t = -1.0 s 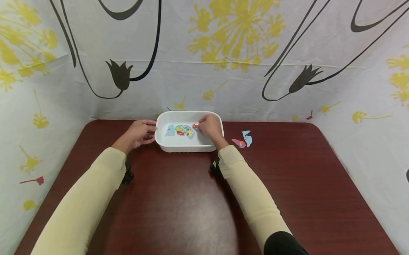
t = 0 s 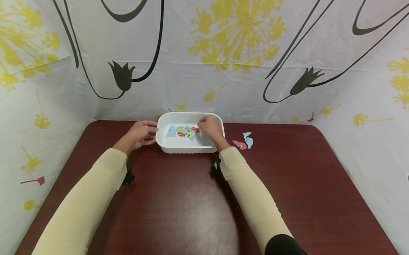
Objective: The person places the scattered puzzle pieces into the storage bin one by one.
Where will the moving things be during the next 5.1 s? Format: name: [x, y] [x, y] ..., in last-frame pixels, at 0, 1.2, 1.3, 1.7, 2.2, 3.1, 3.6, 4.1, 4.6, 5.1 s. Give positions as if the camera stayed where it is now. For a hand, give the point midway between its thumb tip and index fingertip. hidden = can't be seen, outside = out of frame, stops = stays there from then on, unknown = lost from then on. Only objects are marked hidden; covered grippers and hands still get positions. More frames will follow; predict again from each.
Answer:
larger light blue puzzle piece: [249, 142] [249, 142] [249, 142] [249, 142] [249, 142] [249, 140] [248, 142] [246, 137] [238, 130] [222, 129]
right hand: [204, 124] [243, 117] [245, 119] [249, 127] [254, 134] [253, 140] [255, 139] [253, 133] [245, 127] [229, 126]

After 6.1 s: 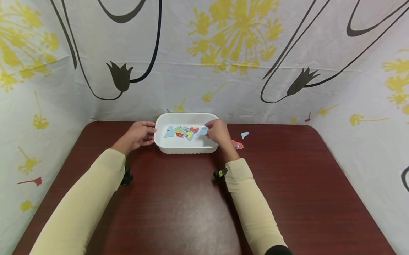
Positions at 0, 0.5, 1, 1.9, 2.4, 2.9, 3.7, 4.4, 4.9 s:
right hand: [210, 129] [207, 129] [209, 133] [209, 126] [224, 118] [237, 121] [242, 140] [240, 147] [242, 137]

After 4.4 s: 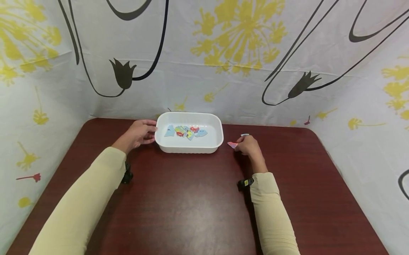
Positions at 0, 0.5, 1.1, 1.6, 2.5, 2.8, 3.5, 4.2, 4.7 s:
pink puzzle piece: [233, 145] [237, 139] [233, 131] [221, 133] [205, 133] [196, 129] [183, 134] [173, 140] [171, 140]
right hand: [240, 147] [243, 137] [235, 127] [225, 125] [209, 128] [201, 128] [189, 135] [182, 140] [182, 140]

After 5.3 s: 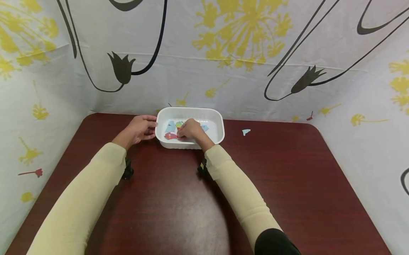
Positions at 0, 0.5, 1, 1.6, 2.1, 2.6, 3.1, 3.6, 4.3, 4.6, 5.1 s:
right hand: [182, 136] [182, 134] [198, 121] [235, 118] [250, 127] [251, 129] [251, 130] [248, 131] [247, 135] [250, 135] [252, 133]

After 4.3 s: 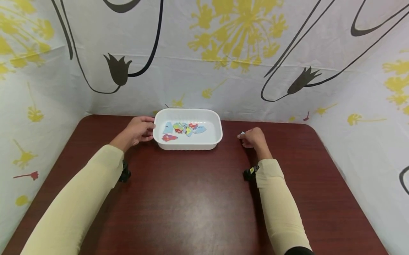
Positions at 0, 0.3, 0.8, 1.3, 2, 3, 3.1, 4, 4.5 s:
small light blue puzzle piece: [242, 135] [242, 136] [243, 133] [238, 130] [220, 128] [194, 133] [192, 133] [182, 136] [180, 137]
right hand: [244, 135] [247, 136] [249, 133] [245, 129] [226, 127] [200, 130] [197, 130] [188, 136] [186, 137]

